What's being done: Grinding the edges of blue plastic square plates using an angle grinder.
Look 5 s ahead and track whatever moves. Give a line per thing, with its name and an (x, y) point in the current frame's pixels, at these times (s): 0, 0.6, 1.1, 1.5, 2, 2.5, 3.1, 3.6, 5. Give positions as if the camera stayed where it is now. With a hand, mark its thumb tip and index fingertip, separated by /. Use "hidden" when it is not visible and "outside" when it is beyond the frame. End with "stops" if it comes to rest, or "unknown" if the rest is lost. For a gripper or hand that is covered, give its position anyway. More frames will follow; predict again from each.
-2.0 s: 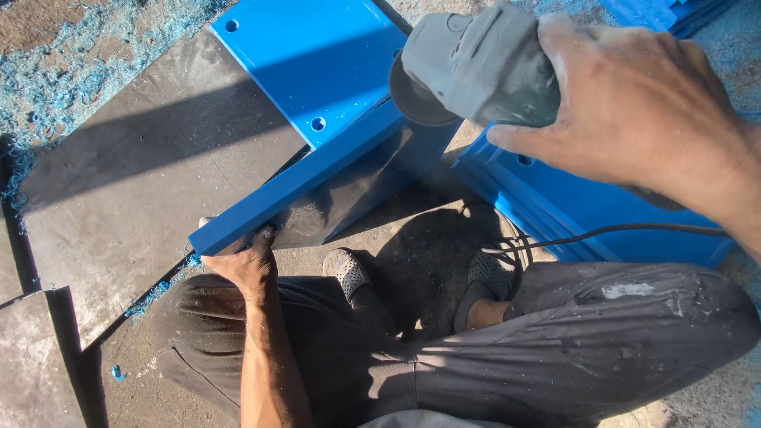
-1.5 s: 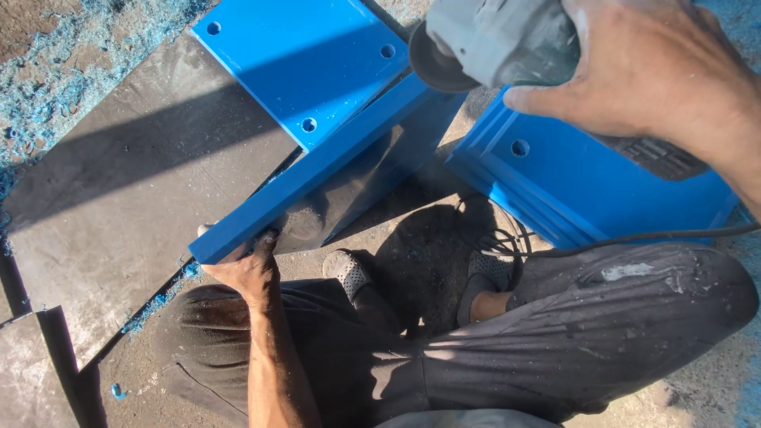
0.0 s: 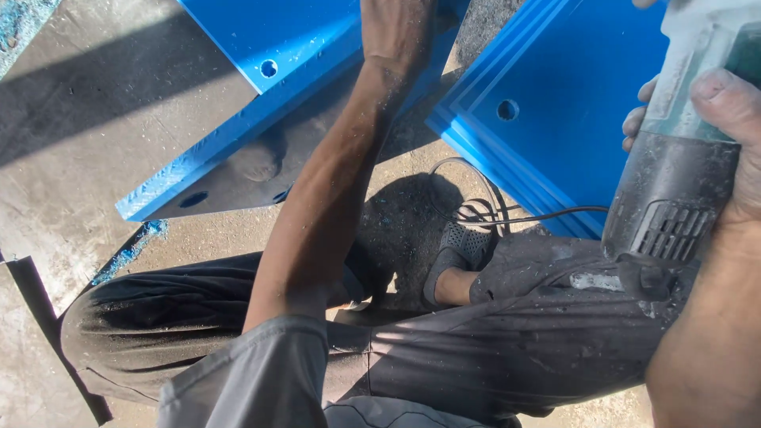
angle grinder: (696, 125) (514, 63) (294, 155) (240, 189) (226, 190) (199, 208) (208, 199) (408, 92) (511, 18)
blue square plastic plate: (291, 137) (298, 161) (299, 156) (279, 171) (283, 174) (302, 136) (305, 129) (281, 174) (321, 151)
left hand: (429, 23)/outside (214, 219)/(166, 216) (236, 217)/(202, 199) (235, 222)/(197, 203) (236, 221)/(202, 205) (244, 220)/(197, 196) (240, 221)/(204, 198) (250, 217)/(217, 213) (253, 235)/(226, 232)
right hand: (756, 92)/(721, 74) (491, 102)/(534, 32) (316, 201)/(309, 119) (266, 236)/(238, 157) (256, 235)/(226, 160) (242, 250)/(207, 164) (250, 244)/(218, 156) (404, 133)/(415, 69) (490, 59)/outside

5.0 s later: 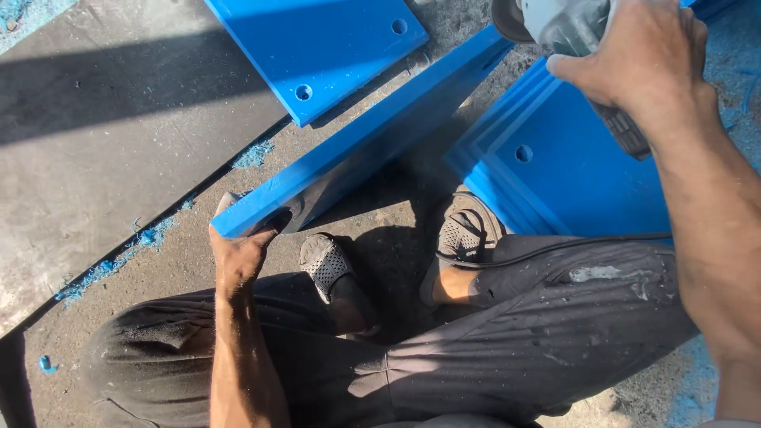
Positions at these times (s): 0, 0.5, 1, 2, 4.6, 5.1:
angle grinder: (577, 36) (564, 36) (535, 53) (625, 50) hidden (662, 125)
blue square plastic plate: (363, 140) (363, 142) (349, 152) (369, 139) (363, 133) (364, 141)
left hand: (286, 219)/(256, 214) (283, 221)/(253, 209) (275, 226)/(245, 204) (277, 226)/(244, 215) (271, 215)/(249, 208) (275, 222)/(238, 218)
right hand: (551, 70)/(599, 5) (542, 78)/(583, 13) (533, 106)/(579, 30) (601, 66)/(660, 16) unknown

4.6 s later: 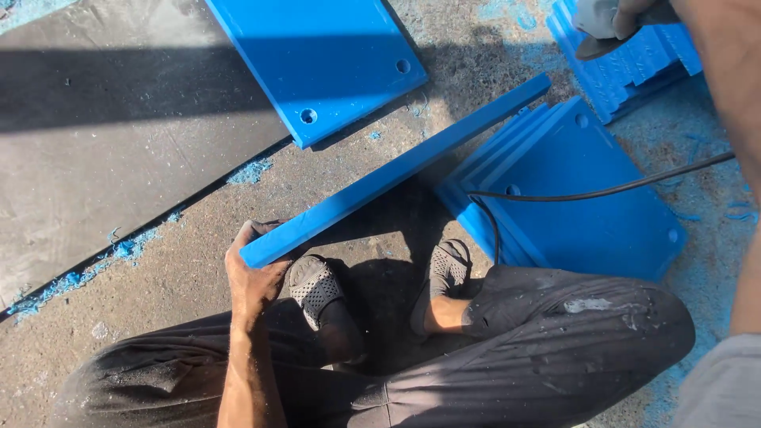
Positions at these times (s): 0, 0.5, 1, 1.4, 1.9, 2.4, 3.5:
angle grinder: hidden (678, 195) (643, 221) (666, 227) (680, 249) (667, 237) (528, 237)
blue square plastic plate: (398, 172) (400, 180) (428, 215) (419, 225) (418, 209) (479, 201) (566, 151)
left hand: (299, 246)/(276, 237) (307, 254)/(266, 248) (349, 210)/(308, 212) (550, 134)/(514, 93) (562, 130)/(548, 95) (456, 191)/(416, 162) (406, 234)/(383, 208)

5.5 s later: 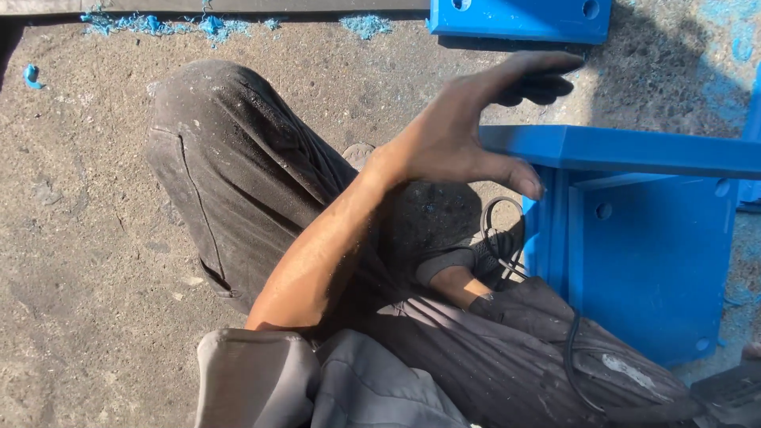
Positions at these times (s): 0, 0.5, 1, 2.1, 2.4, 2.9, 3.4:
angle grinder: hidden hidden (686, 354) outside (653, 135) (512, 119) outside
blue square plastic plate: (624, 155) (599, 181) (605, 69) (591, 123) (522, 122) (586, 98) (547, 118)
left hand: (536, 195)/(560, 65) (555, 199)/(545, 146) outside (448, 113)/(428, 68) (417, 117)/(403, 84) (424, 114)/(406, 77) (419, 118)/(405, 97)

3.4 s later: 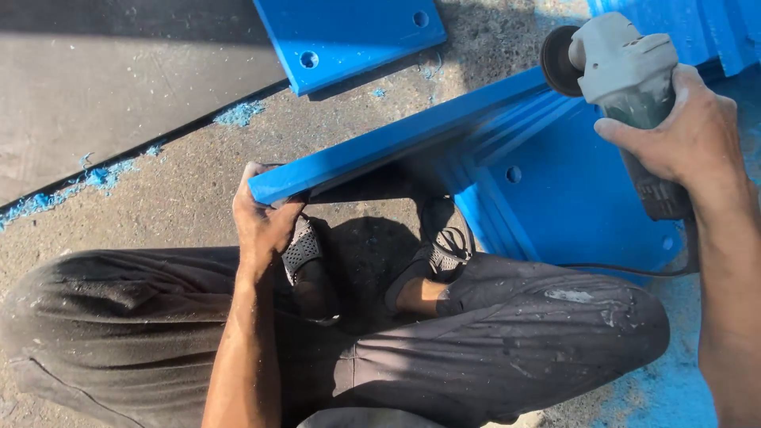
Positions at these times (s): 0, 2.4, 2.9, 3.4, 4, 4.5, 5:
angle grinder: (636, 101) (417, 89) (521, 94) (716, 105) (729, 288) (751, 324) (752, 341)
blue square plastic plate: (416, 140) (443, 126) (440, 133) (435, 128) (431, 130) (428, 121) (393, 124)
left hand: (303, 191)/(282, 179) (335, 189)/(293, 167) (322, 186)/(300, 177) (328, 188)/(285, 163) (444, 93)/(451, 55) (435, 115)/(407, 78) (406, 106)/(374, 69)
right hand: (606, 133)/(671, 92) (583, 91)/(592, 73) unknown

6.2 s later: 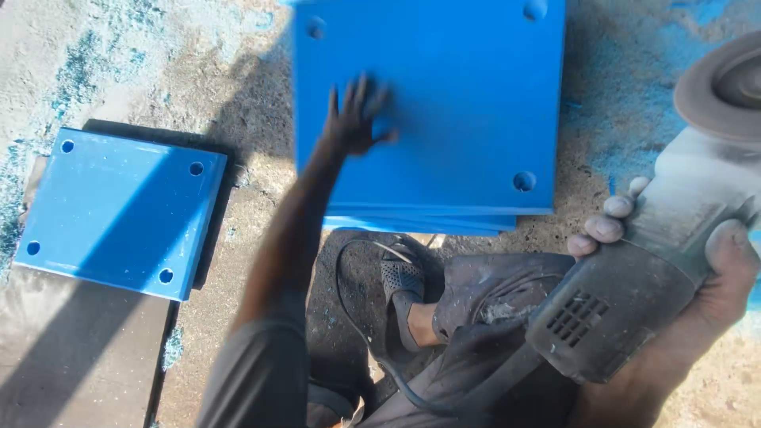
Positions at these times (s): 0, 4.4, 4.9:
angle grinder: (660, 238) (509, 142) (453, 102)
blue square plastic plate: (428, 95) (374, 329) (374, 329)
blue square plastic plate: (119, 214) (175, 389) (219, 389)
left hand: (396, 137)/(386, 85) (180, 396)/(115, 398) (181, 402)/(153, 399)
right hand: (739, 249)/(648, 212) (541, 113)/(511, 150) (449, 121)/(438, 150)

